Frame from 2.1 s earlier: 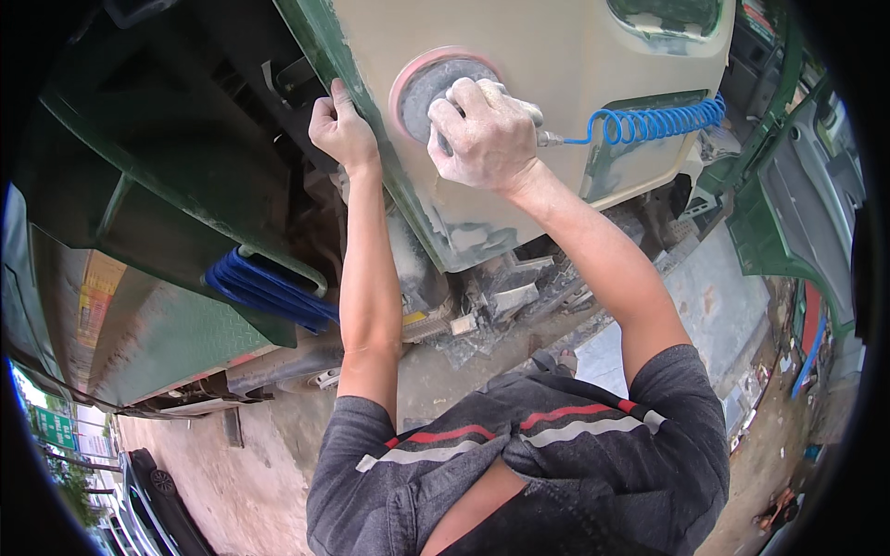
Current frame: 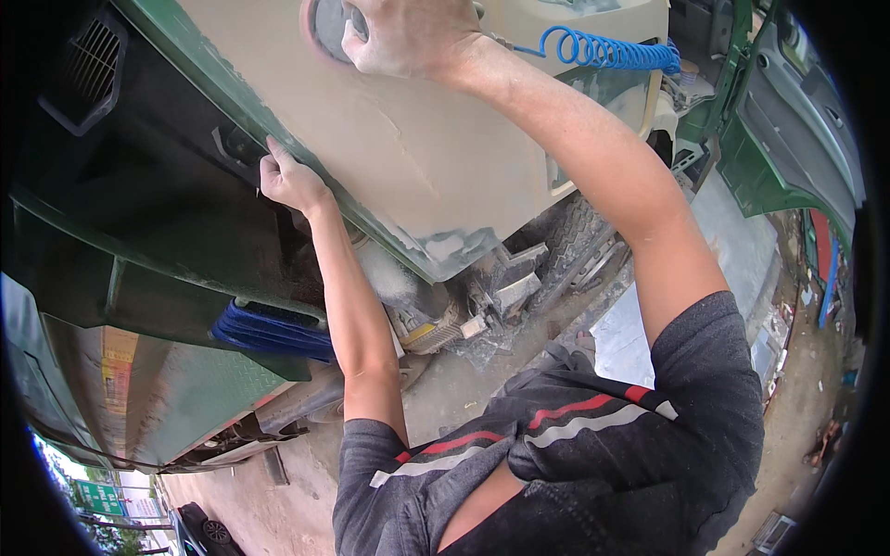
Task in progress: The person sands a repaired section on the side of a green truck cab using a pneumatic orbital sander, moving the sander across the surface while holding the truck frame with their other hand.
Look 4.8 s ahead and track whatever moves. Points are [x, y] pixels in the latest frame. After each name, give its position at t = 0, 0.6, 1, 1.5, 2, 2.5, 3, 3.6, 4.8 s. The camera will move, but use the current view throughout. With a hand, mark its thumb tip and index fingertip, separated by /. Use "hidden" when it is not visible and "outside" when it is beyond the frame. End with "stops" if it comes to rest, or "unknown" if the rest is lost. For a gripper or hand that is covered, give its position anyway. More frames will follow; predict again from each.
pneumatic orbital sander with pink pad: [338, 25] [330, 10] [405, 153] [366, 12] outside outside outside outside outside
blue coiled air hose: [609, 51] [604, 25] [597, 104] [609, 39] [622, 30] [635, 22] [616, 17] [612, 3] outside
right hand: [351, 35]/[355, 19] outside [404, 178]/[404, 174] outside unknown

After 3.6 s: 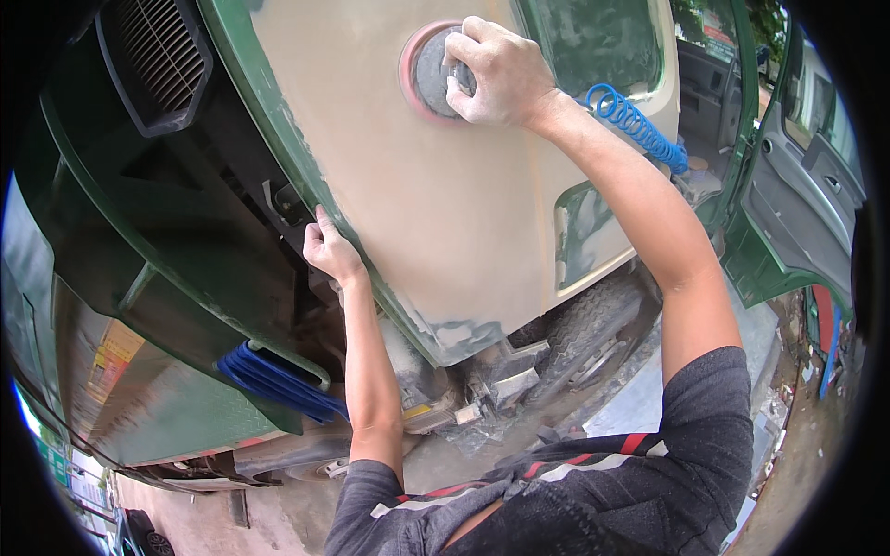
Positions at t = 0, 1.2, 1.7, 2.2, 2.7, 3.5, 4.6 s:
pneumatic orbital sander with pink pad: [448, 72] [450, 50] [476, 104] [442, 52] [466, 34] [475, 129] [406, 140]
blue coiled air hose: [636, 125] [604, 92] [624, 140] hidden hidden [606, 144] [595, 127]
right hand: [458, 71]/[459, 59] [467, 23]/[473, 14] [491, 105]/[491, 97] outside outside [486, 121]/[484, 112] [422, 140]/[415, 129]

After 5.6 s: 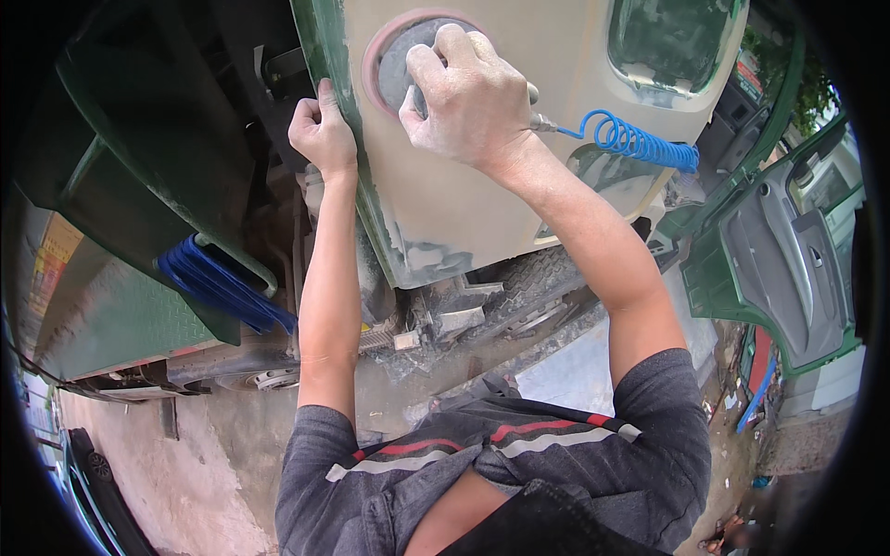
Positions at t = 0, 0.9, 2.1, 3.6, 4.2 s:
pneumatic orbital sander with pink pad: [424, 69] hidden [484, 14] [529, 3] outside
blue coiled air hose: [640, 145] [695, 151] [677, 145] [666, 154] hidden
right hand: [427, 88]/[429, 75] outside outside [541, 3]/[553, 1] outside

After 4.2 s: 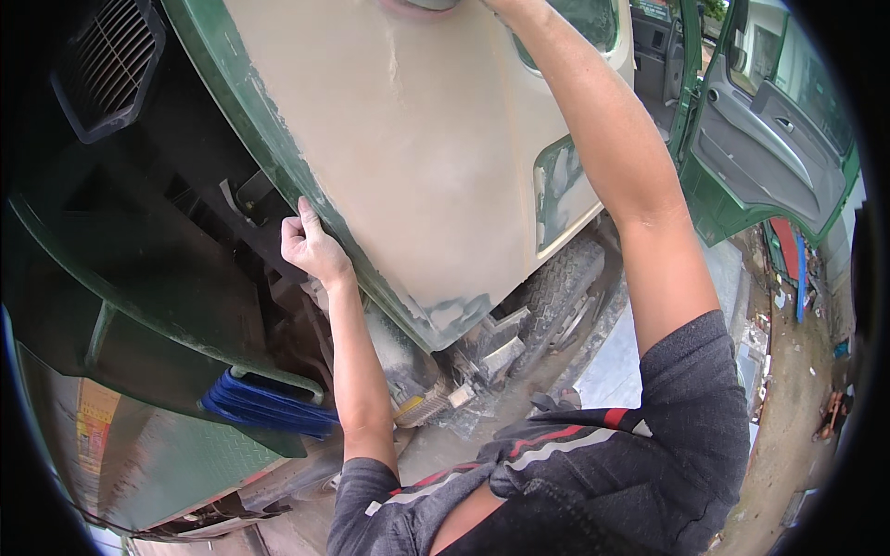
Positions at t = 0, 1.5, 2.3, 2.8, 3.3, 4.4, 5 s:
pneumatic orbital sander with pink pad: [424, 6] [423, 40] [438, 12] [395, 29] [429, 168] [447, 288] [467, 247]
blue coiled air hose: hidden [598, 64] [587, 35] [569, 90] [546, 152] [578, 182] [588, 179]
left hand: [291, 209]/[308, 240] [489, 90]/[419, 75] [510, 33]/[426, 36] [485, 31]/[393, 42] [529, 185]/[447, 185] [452, 322]/[444, 306] [477, 281]/[464, 269]
right hand: outside [421, 68]/[424, 51] [414, 24]/[419, 9] [362, 37]/[364, 19] [441, 177]/[435, 170] [446, 310]/[448, 304] [469, 274]/[474, 267]

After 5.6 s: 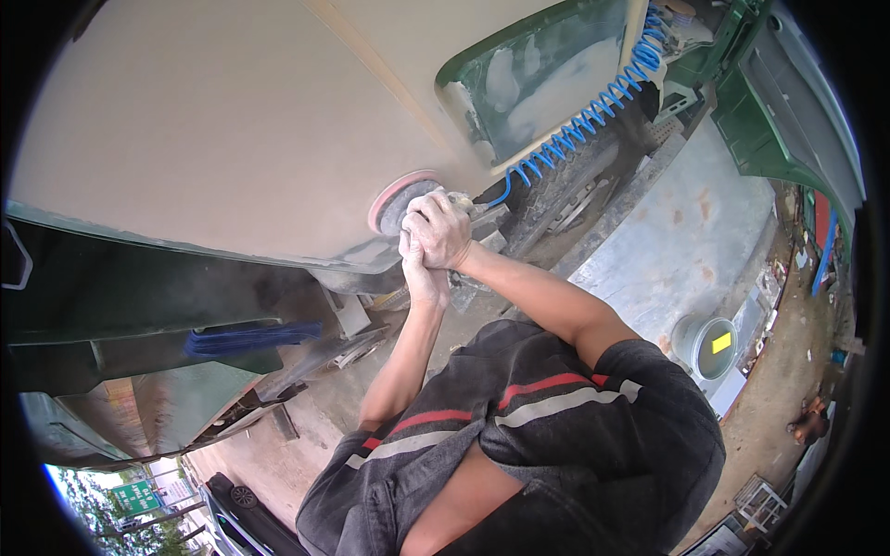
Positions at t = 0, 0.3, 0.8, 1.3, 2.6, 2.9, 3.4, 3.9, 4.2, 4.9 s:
pneumatic orbital sander with pink pad: [414, 206] [390, 189] [398, 204] [399, 198] [387, 204] [366, 202] [400, 200] [398, 209] [380, 216] [382, 227]
blue coiled air hose: [587, 122] [585, 110] [587, 114] [591, 112] [586, 96] [574, 110] [556, 130] [540, 151] [537, 141] [541, 153]
left hand: [409, 236]/[409, 212] [396, 230]/[388, 207] [397, 237]/[388, 213] [395, 231]/[389, 207] [387, 246]/[386, 220] [369, 249]/[369, 233] [415, 233]/[412, 233] [407, 247]/[403, 248] [383, 257]/[383, 253] [386, 263]/[385, 260]
right hand: [406, 230]/[410, 224] [390, 223]/[395, 217] [390, 231]/[394, 224] [389, 227]/[394, 217] [382, 243]/[382, 234] [360, 246]/[360, 239] [392, 232]/[399, 225] [385, 240]/[392, 238] [370, 251]/[377, 246] [372, 256]/[381, 253]

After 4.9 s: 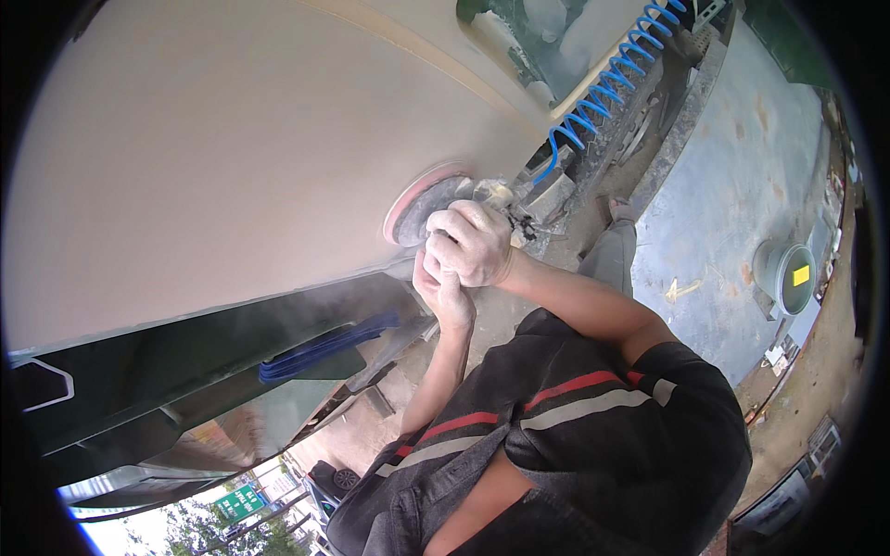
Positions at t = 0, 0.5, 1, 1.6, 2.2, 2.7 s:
pneumatic orbital sander with pink pad: [438, 208] [440, 177] [407, 239] [379, 190] [602, 190] [722, 129]
blue coiled air hose: [609, 83] [627, 53] [602, 52] [614, 34] [699, 25] outside
left hand: [453, 251]/[451, 244] [454, 237]/[452, 224] [415, 281]/[426, 264] [380, 255]/[396, 220] [579, 194]/[601, 189] [690, 103]/[694, 126]
right hand: [435, 245]/[444, 241] [436, 226]/[446, 220] [405, 273]/[410, 270] [379, 254]/[380, 246] [629, 227]/[614, 172] [749, 129]/[756, 122]

